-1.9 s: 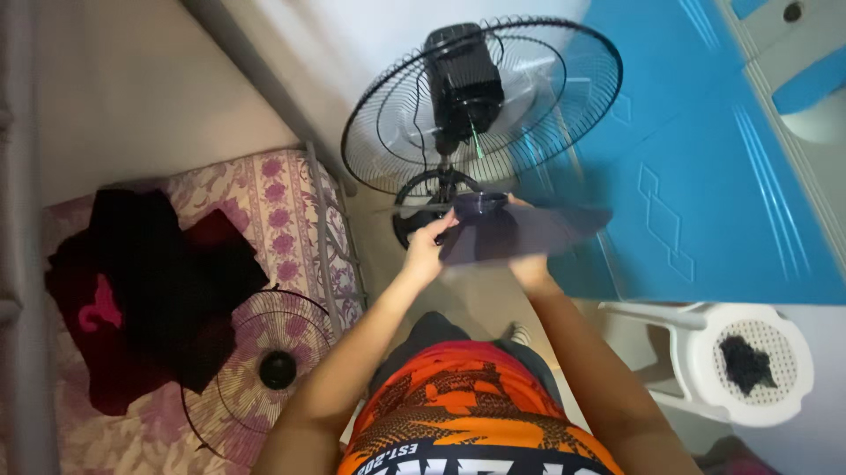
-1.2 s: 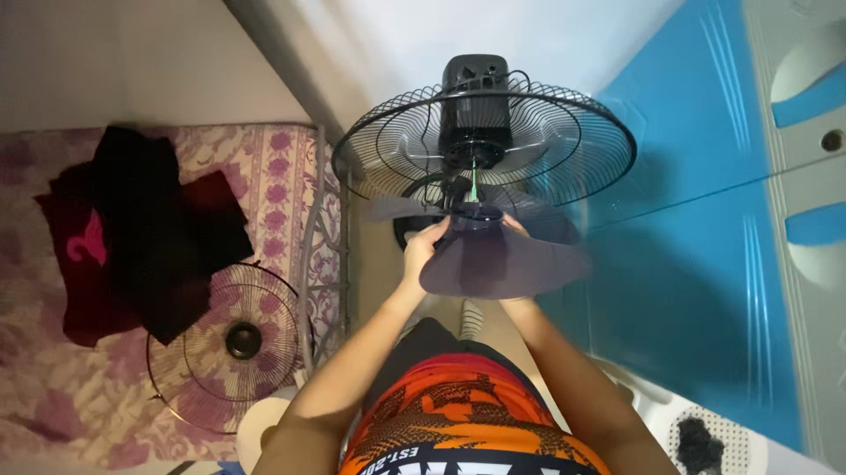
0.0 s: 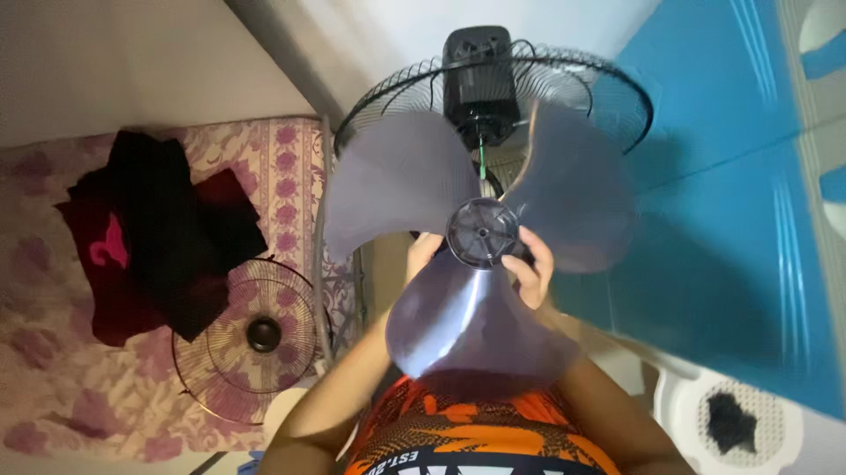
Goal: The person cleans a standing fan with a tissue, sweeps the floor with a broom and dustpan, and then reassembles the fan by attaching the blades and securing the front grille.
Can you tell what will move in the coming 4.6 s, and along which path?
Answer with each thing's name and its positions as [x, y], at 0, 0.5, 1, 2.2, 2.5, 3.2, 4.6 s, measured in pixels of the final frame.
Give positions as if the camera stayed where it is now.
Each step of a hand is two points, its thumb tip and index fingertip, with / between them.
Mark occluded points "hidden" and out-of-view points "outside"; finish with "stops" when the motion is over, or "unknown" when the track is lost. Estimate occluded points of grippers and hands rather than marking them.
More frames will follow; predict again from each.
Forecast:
purple three-blade fan propeller: [482, 234] [484, 282] [480, 274] [475, 269] [480, 221] [484, 196] [484, 196]
left hand: [471, 264]/[476, 249] [431, 281]/[449, 276] [431, 281]/[436, 271] [449, 272]/[451, 254] [453, 227]/[454, 208] [457, 205]/[455, 186] [458, 208]/[456, 189]
right hand: [501, 261]/[505, 254] [497, 303]/[506, 323] [495, 301]/[502, 309] [487, 290]/[499, 269] [485, 233]/[495, 212] [492, 207]/[499, 185] [498, 209]/[504, 188]

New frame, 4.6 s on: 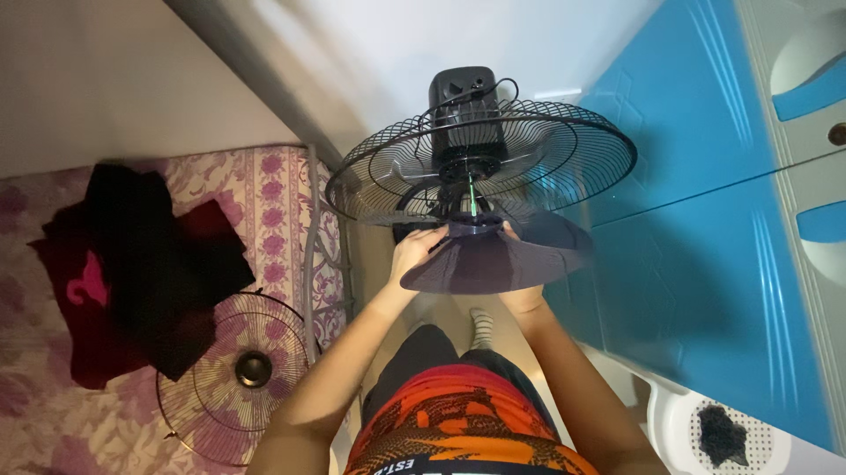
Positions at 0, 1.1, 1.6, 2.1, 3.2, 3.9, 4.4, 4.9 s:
purple three-blade fan propeller: [475, 235] [472, 213] [479, 211] [484, 212] [496, 196] [496, 199] [498, 203] [479, 140]
black standing fan: [469, 165] [469, 165] [469, 165] [466, 160] [488, 165] [484, 169] [487, 167] [475, 98]
left hand: [449, 247]/[447, 227] [433, 261]/[424, 260] [469, 142]/[446, 118] [481, 138]/[451, 113] [500, 142]/[486, 113] [500, 139]/[484, 106] [495, 119]/[482, 91] [462, 19]/[439, 6]
right hand: [489, 247]/[494, 227] [482, 227]/[499, 215] [488, 223]/[513, 222] [462, 228]/[506, 208] [476, 203]/[513, 198] [491, 225]/[529, 208] [477, 219]/[506, 197] [475, 162]/[496, 143]

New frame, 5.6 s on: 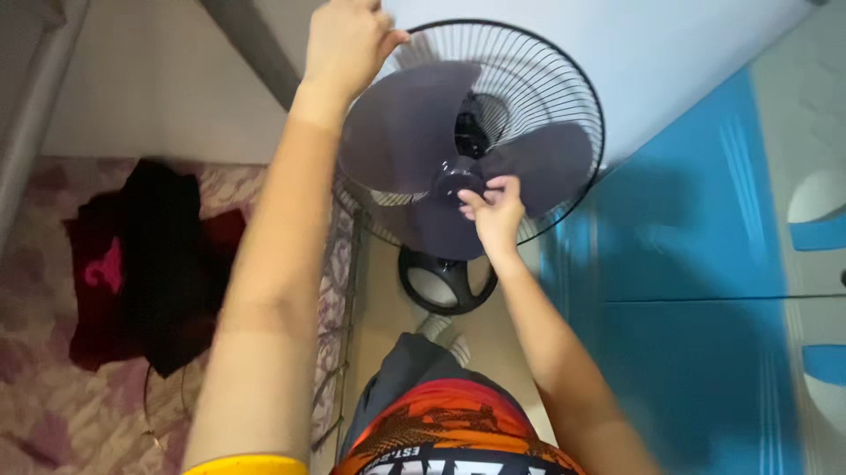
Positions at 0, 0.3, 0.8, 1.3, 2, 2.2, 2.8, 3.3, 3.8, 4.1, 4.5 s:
purple three-blade fan propeller: [461, 186] [458, 185] [461, 181] [453, 180] [461, 180] [458, 181] [466, 183] [463, 176] [462, 186] [456, 201] [461, 218]
small black blade cap: hidden [494, 204] [488, 204] [490, 198] [486, 203] [492, 202] [512, 201] [531, 199] [498, 210] [499, 215] [532, 242]
left hand: [412, 35]/[383, 30] [411, 193]/[398, 187] [443, 184]/[426, 178] [441, 176]/[429, 159] [442, 179]/[422, 174] [442, 214]/[424, 202] [438, 196]/[429, 189] [446, 197]/[436, 193] [443, 206]/[437, 200] [445, 208]/[430, 170] [455, 226]/[442, 217]
right hand: [464, 195]/[490, 185] [465, 192]/[492, 189] [463, 194]/[484, 194] [468, 199]/[496, 190] [463, 204]/[488, 200] [456, 206]/[474, 209] [458, 205]/[460, 205] [512, 186]/[526, 188] [491, 212]/[493, 202] [492, 217]/[492, 205] [523, 221]/[525, 210]

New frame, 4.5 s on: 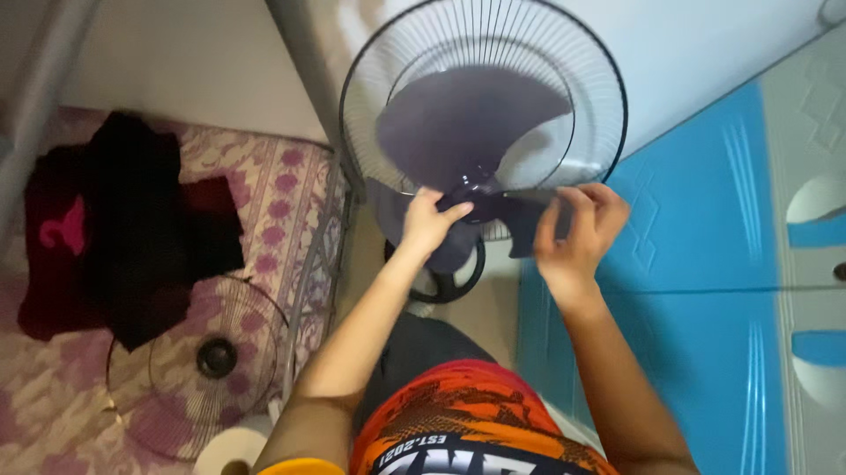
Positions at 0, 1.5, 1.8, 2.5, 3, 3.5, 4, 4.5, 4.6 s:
purple three-blade fan propeller: [476, 198] [500, 241] [484, 250] [450, 248] [465, 197] [465, 180] stops
small black blade cap: [563, 219] [550, 249] [522, 255] [413, 264] [435, 219] [435, 205] [436, 191] stops
left hand: [470, 204]/[456, 196] [481, 254]/[442, 199] [476, 258]/[455, 227] [439, 262]/[429, 252] [455, 207]/[448, 223] [456, 191]/[454, 203] [458, 183]/[457, 180] [458, 187]/[460, 185] [457, 188]/[458, 187]
right hand: [555, 198]/[561, 186] [526, 263]/[537, 239] [510, 271]/[527, 244] [472, 322]/[475, 311] [474, 219]/[485, 203] [476, 203]/[477, 193] [476, 192]/[478, 168] [482, 197]/[481, 186] [483, 198]/[483, 186]

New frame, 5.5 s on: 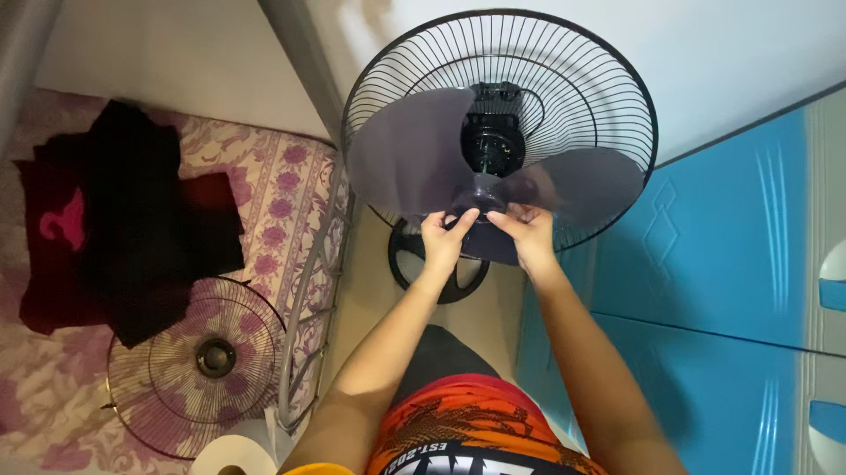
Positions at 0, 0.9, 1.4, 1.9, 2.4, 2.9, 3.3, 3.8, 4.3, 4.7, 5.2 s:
purple three-blade fan propeller: [484, 201] [479, 202] [476, 198] [483, 184] stops
small black blade cap: [449, 222] [440, 217] [439, 215] [445, 197] [437, 195] [420, 205] [406, 263] [435, 270] [445, 290] [451, 277] [468, 246]
left hand: [472, 213]/[469, 210] [466, 214]/[464, 212] [463, 211]/[463, 207] [470, 195]/[463, 205] [463, 193]/[449, 182] [441, 193]/[428, 192] [418, 257]/[420, 257] [432, 272]/[437, 249] [442, 291]/[447, 262] [444, 270]/[448, 252] [454, 202]/[455, 208]
right hand: [492, 214]/[506, 218] [519, 194]/[499, 188] [496, 194]/[481, 192] [501, 194]/[490, 190] [496, 195]/[501, 213] [501, 191]/[496, 152] [474, 274]/[478, 276] [441, 292]/[438, 253] [435, 315]/[441, 276] [442, 302]/[449, 267] [455, 260]/[473, 237]

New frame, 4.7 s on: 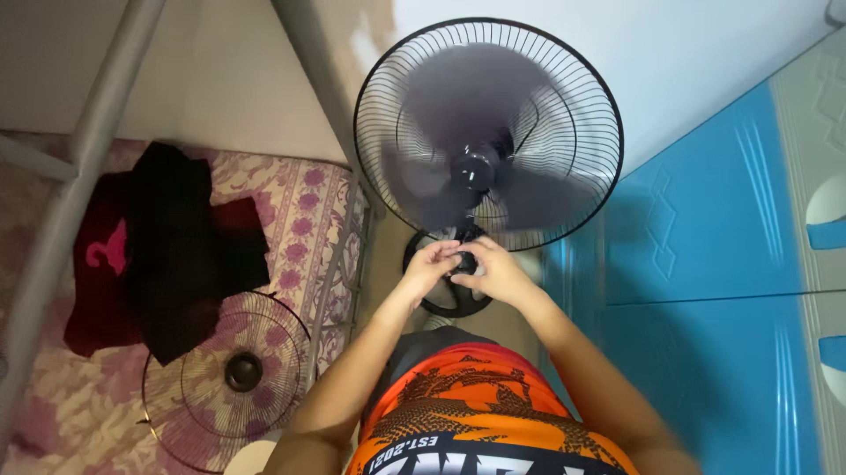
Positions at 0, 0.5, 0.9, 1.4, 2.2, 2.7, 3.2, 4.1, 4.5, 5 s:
purple three-blade fan propeller: [473, 170] [473, 170] [473, 170] [473, 170] [484, 138] [536, 88] stops
small black blade cap: [463, 263] [477, 234] [470, 234] [478, 240] [489, 222] [509, 204] [521, 201] [531, 198] [529, 197] [526, 185]
left hand: [457, 259]/[459, 244] [461, 194]/[463, 201] [468, 184]/[466, 152] [492, 182]/[492, 126] [474, 209]/[498, 181] [477, 185]/[477, 173] [480, 200]/[505, 179] [492, 210]/[525, 187] [489, 206]/[523, 187] [491, 207]/[507, 193]
right hand: [455, 282]/[460, 250] [466, 247]/[481, 226] [460, 249]/[475, 223] [469, 255]/[484, 228] [479, 236]/[495, 209] [511, 214]/[519, 194] [524, 218]/[530, 197] [528, 214]/[540, 194] [520, 206]/[534, 189] [519, 205]/[523, 183]

